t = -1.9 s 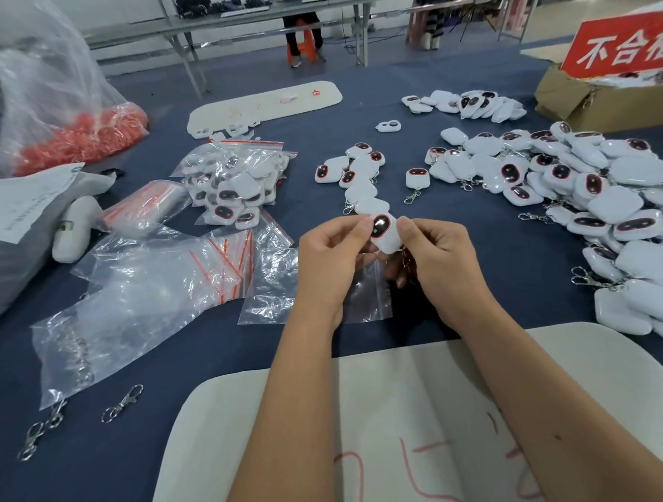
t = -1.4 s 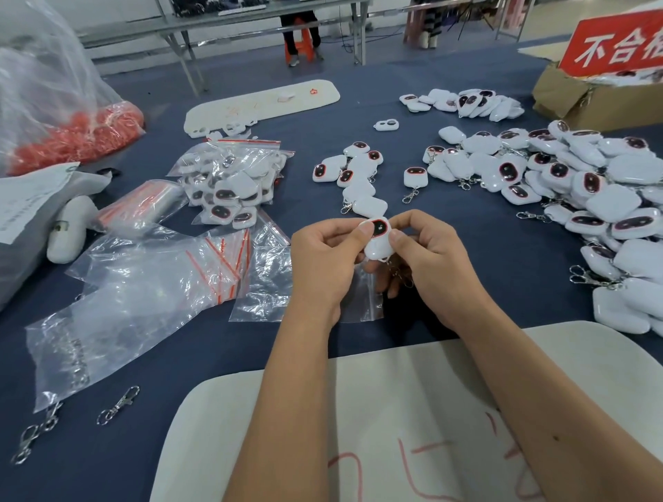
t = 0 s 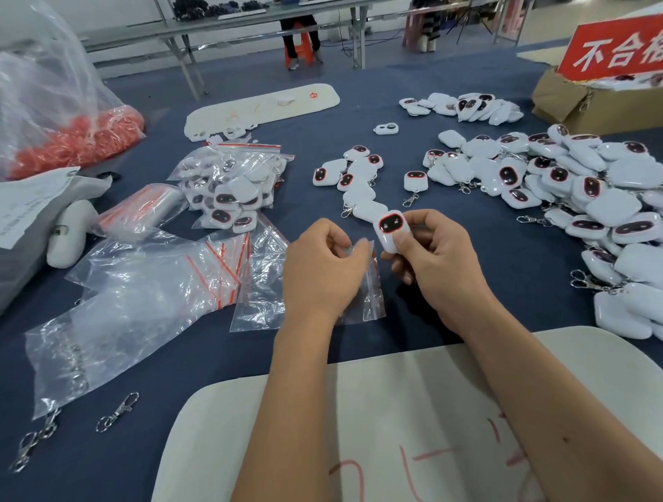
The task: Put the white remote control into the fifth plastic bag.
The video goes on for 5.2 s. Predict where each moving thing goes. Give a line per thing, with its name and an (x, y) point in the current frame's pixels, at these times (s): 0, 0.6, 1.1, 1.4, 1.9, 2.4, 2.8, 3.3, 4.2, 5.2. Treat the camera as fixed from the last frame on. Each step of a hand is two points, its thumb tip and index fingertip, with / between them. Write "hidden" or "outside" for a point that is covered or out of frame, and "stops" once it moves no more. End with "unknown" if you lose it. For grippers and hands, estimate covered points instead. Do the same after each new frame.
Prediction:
clear zip plastic bag: (290, 294) (299, 298) (297, 255) (329, 244) (310, 252) (315, 252) (292, 280) (296, 287) (296, 287) (281, 288)
white keychain remote: (393, 231) (377, 252) (371, 252) (355, 257) (331, 263) (310, 269) (293, 291) (295, 290) (295, 290) (283, 293)
white keychain remote: (459, 169) (459, 169) (459, 169) (459, 169) (459, 169) (459, 166) (427, 213) (386, 239) (385, 243) (394, 222)
white keychain remote: (415, 181) (415, 181) (415, 181) (415, 181) (416, 178) (385, 180) stops
left hand: (364, 239)/(347, 248) (360, 253)/(357, 259) (363, 227)/(364, 237) (371, 226)/(371, 232) (355, 223)/(351, 230) (362, 250)/(368, 263) (342, 245)/(347, 250) (363, 227)/(367, 221) (380, 233)/(379, 228) (339, 248)/(331, 244)
right hand: (397, 226)/(393, 227) (381, 245)/(376, 247) (373, 247)/(365, 239) (371, 262)/(368, 263) (403, 207)/(410, 191) (421, 194)/(419, 166) (428, 215)/(416, 212) (387, 240)/(382, 218) (390, 236)/(380, 228) (393, 231)/(396, 214)

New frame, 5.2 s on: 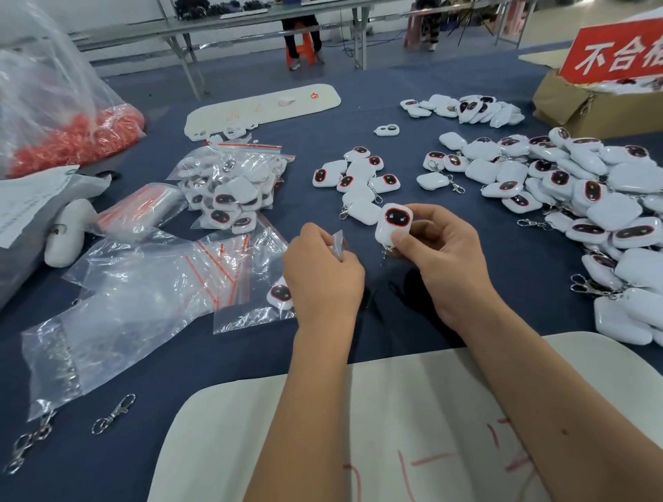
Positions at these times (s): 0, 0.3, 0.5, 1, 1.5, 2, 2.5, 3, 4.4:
clear zip plastic bag: (280, 290) (291, 273) (290, 272) (289, 267) (288, 282) (303, 288) (300, 294) stops
white keychain remote: (282, 295) hidden hidden hidden hidden (297, 300) (292, 304) stops
white keychain remote: (394, 225) (406, 213) (392, 224) (360, 242) (328, 259) (297, 276) (290, 280) stops
white keychain remote: (433, 181) (433, 181) (433, 181) (433, 181) (433, 181) (433, 181) (420, 185) (396, 223) (382, 241)
left hand: (339, 250)/(331, 245) (352, 249)/(355, 240) (347, 235)/(347, 229) (363, 236)/(367, 234) (347, 226)/(352, 220) (372, 238)/(378, 238) (364, 246)/(371, 252) (376, 234)/(377, 235) (374, 229)/(374, 227)
right hand: (393, 233)/(396, 216) (400, 220)/(394, 220) (384, 234)/(387, 235) (364, 266)/(348, 256) (362, 276)/(348, 276) (421, 224)/(418, 201) (413, 206)/(425, 176) (393, 222)/(390, 214) (389, 231)/(382, 234)

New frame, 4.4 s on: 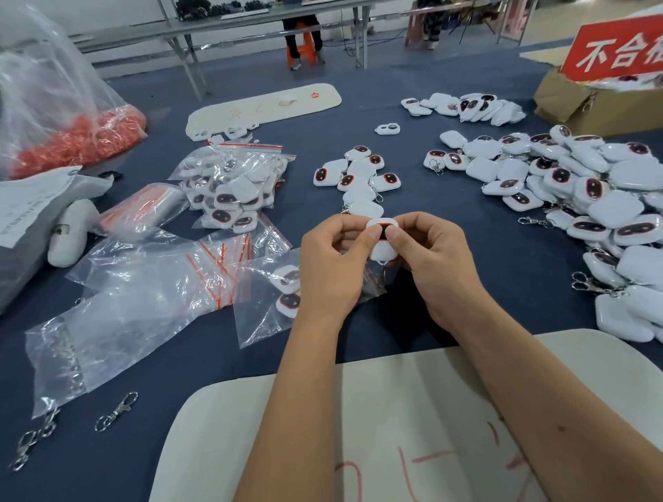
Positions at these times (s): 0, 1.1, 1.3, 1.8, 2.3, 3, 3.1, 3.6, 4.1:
clear zip plastic bag: (295, 293) (291, 292) (294, 285) (287, 285) (296, 294) (307, 287) (319, 286) (329, 291) (328, 289)
white keychain remote: (290, 304) (285, 306) (289, 301) hidden hidden hidden (314, 302) (325, 302) (319, 304)
white keychain remote: (382, 239) (399, 216) (396, 213) hidden hidden hidden (309, 272) (322, 271) (316, 271)
white keychain remote: (502, 187) (502, 187) (502, 187) (502, 187) (502, 187) (502, 187) (502, 187) (500, 188) (436, 225)
left hand: (374, 227)/(374, 226) (348, 246)/(347, 253) (355, 241)/(357, 243) (348, 229)/(352, 227) (356, 221)/(360, 221) (370, 217)/(371, 217) (383, 225)/(385, 226) (405, 248)/(408, 255) (427, 264)/(436, 254)
right hand: (390, 229)/(382, 232) (396, 218)/(397, 215) (392, 218)/(392, 219) (361, 269)/(352, 275) (362, 258)/(354, 230) (392, 228)/(374, 234) (433, 214)/(417, 212) (473, 217)/(473, 179) (451, 210)/(436, 218)

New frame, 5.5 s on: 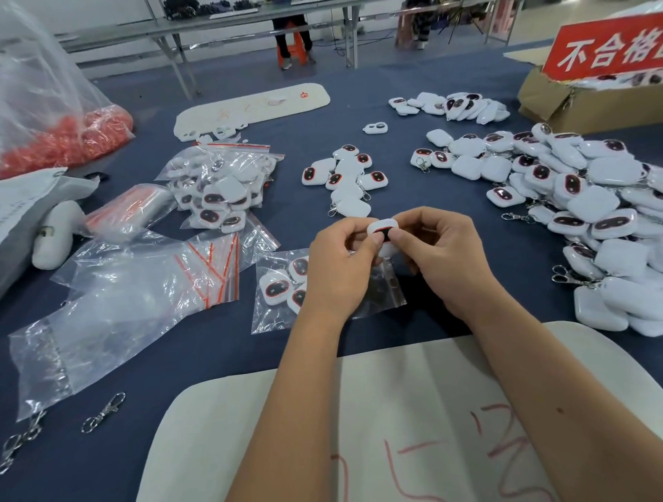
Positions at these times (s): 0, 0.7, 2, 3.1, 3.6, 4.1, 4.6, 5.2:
clear zip plastic bag: (316, 288) (316, 288) (300, 285) (295, 282) (303, 285) (314, 285) (313, 285) (300, 290)
white keychain remote: (298, 299) (298, 299) (289, 298) (287, 297) (289, 301) (297, 305) (296, 304) (282, 308)
white keychain remote: (276, 287) (276, 287) (266, 283) (273, 282) (265, 285) (270, 286) (270, 287) (256, 289)
white keychain remote: (383, 236) (381, 240) (409, 205) hidden (288, 279) (301, 281) (302, 280) (284, 283)
white keychain remote: (506, 196) (506, 196) (506, 196) (506, 196) (506, 196) (506, 196) (490, 197) (381, 242)
white keychain remote: hidden hidden hidden hidden hidden hidden (530, 209) (512, 213)
left hand: (373, 234)/(380, 225) (373, 235)/(382, 225) (362, 252)/(362, 253) (353, 221)/(358, 218) (363, 226)/(366, 228) (387, 252)/(395, 252) (384, 255)/(393, 252) (354, 244)/(358, 234)
right hand: (392, 229)/(388, 227) (388, 230)/(386, 235) (398, 208)/(398, 215) (365, 269)/(347, 269) (422, 232)/(399, 224) (467, 227)/(482, 210) (446, 223)/(465, 195) (400, 248)/(394, 220)

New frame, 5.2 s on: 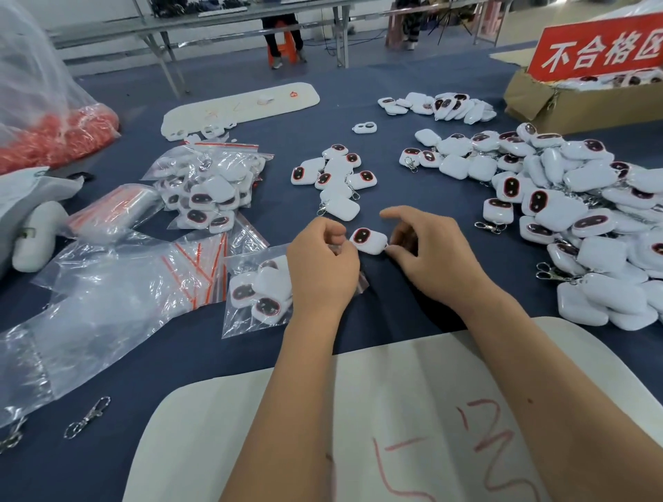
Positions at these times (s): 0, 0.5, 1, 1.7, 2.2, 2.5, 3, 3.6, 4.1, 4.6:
clear zip plastic bag: (288, 290) (285, 288) (285, 288) (285, 288) (285, 288) (285, 290) (283, 289) (283, 287) (282, 286) (270, 283)
white keychain remote: (272, 284) (267, 283) (267, 283) (267, 283) (267, 283) (267, 284) (265, 284) (265, 284) (262, 281) (258, 281)
white keychain remote: (369, 241) (366, 229) (364, 230) (366, 234) (378, 232) (388, 224) (385, 224) (379, 225) (353, 225) hidden
left hand: (342, 243)/(347, 233) (358, 228)/(351, 230) (361, 231)/(360, 218) (367, 233)/(361, 221) (369, 245)/(362, 216) (348, 237)/(344, 232) (346, 244)/(338, 241) (341, 242)/(338, 242) (331, 219)/(326, 217) (333, 219)/(338, 217)
right hand: (389, 247)/(383, 219) (361, 244)/(377, 238) (375, 229)/(358, 245) (375, 221)/(361, 233) (382, 221)/(373, 230) (396, 211)/(386, 223) (381, 224)/(378, 219) (386, 234)/(372, 224) (357, 229)/(346, 227) (338, 254)/(347, 254)

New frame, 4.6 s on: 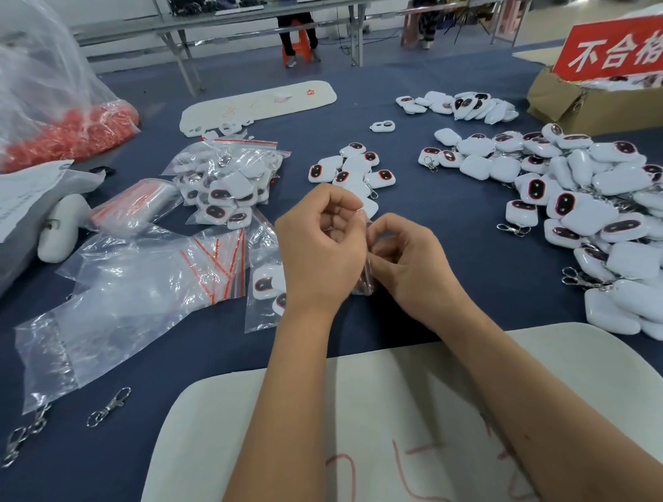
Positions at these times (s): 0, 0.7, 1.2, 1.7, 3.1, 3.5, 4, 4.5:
clear zip plastic bag: (290, 279) (316, 281) (314, 282) (307, 281) stops
white keychain remote: (280, 277) (300, 278) (298, 279) (292, 277) stops
white keychain remote: (521, 213) (525, 213) (404, 238) (394, 228) (394, 232) (394, 234) (392, 228) (413, 208)
left hand: (355, 217)/(360, 215) (390, 251)/(398, 249) (382, 242)/(386, 240) (386, 220)/(381, 222) (375, 225)/(383, 220) (375, 227)/(383, 222) (365, 225)/(372, 228) (386, 249)/(358, 251)
right hand: (358, 253)/(367, 252) (451, 235)/(477, 205) (401, 234)/(401, 215) (394, 229)/(390, 213) (402, 224)/(391, 226) (401, 224)/(391, 226) (391, 234)/(383, 221) (412, 211)/(411, 204)

